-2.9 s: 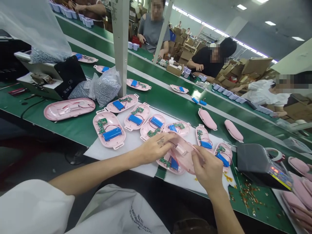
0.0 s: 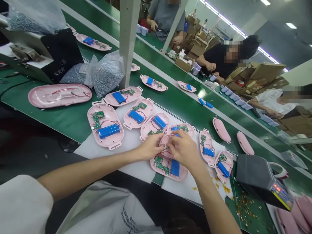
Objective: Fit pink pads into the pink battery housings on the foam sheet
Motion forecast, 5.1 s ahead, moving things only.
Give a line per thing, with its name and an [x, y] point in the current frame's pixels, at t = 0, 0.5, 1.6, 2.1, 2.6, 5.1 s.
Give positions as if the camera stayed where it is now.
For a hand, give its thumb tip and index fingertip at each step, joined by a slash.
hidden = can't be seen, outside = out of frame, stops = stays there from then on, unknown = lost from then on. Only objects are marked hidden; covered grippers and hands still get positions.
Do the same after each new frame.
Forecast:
pink pad with red wires: [171, 146] [172, 152] hidden [216, 122] stops
pink battery housing: [169, 166] [169, 166] hidden [215, 126] stops
pink battery housing: [154, 83] [154, 83] [154, 83] [161, 118] [174, 173] [174, 173]

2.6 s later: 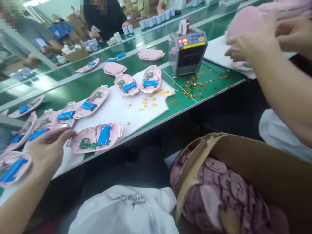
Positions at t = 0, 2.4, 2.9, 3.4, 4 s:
left hand: [70, 129]/[67, 129] [188, 32]/[184, 50] unknown

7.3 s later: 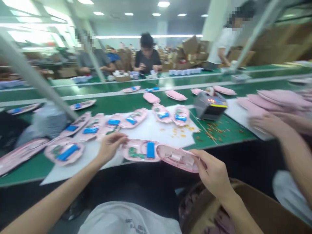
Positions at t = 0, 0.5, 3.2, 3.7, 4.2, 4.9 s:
pink pad with red wires: [178, 158] [148, 139] hidden hidden [133, 143] [145, 140]
right hand: [197, 160]/[190, 157] [136, 128]/[140, 128] [220, 97]/[220, 101] [222, 108]/[216, 112] [205, 108]/[207, 113] [127, 133]/[131, 129]

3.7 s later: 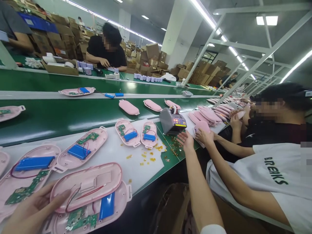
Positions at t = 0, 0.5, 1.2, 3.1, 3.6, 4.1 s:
pink pad with red wires: hidden [86, 191] [106, 175] hidden [116, 112] [116, 112]
pink battery housing: [10, 113] [10, 113] [10, 113] hidden [84, 209] [73, 213]
right hand: [185, 130]/[181, 132] [177, 135]/[178, 138] [75, 185]/[82, 176] unknown

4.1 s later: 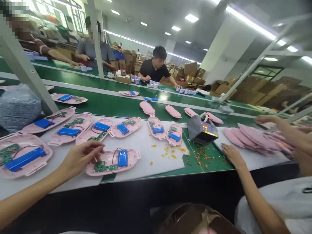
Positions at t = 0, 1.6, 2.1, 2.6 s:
left hand: [105, 146]/[102, 148] [102, 138]/[103, 135] unknown
right hand: [230, 144]/[217, 150] [105, 140]/[109, 138] unknown

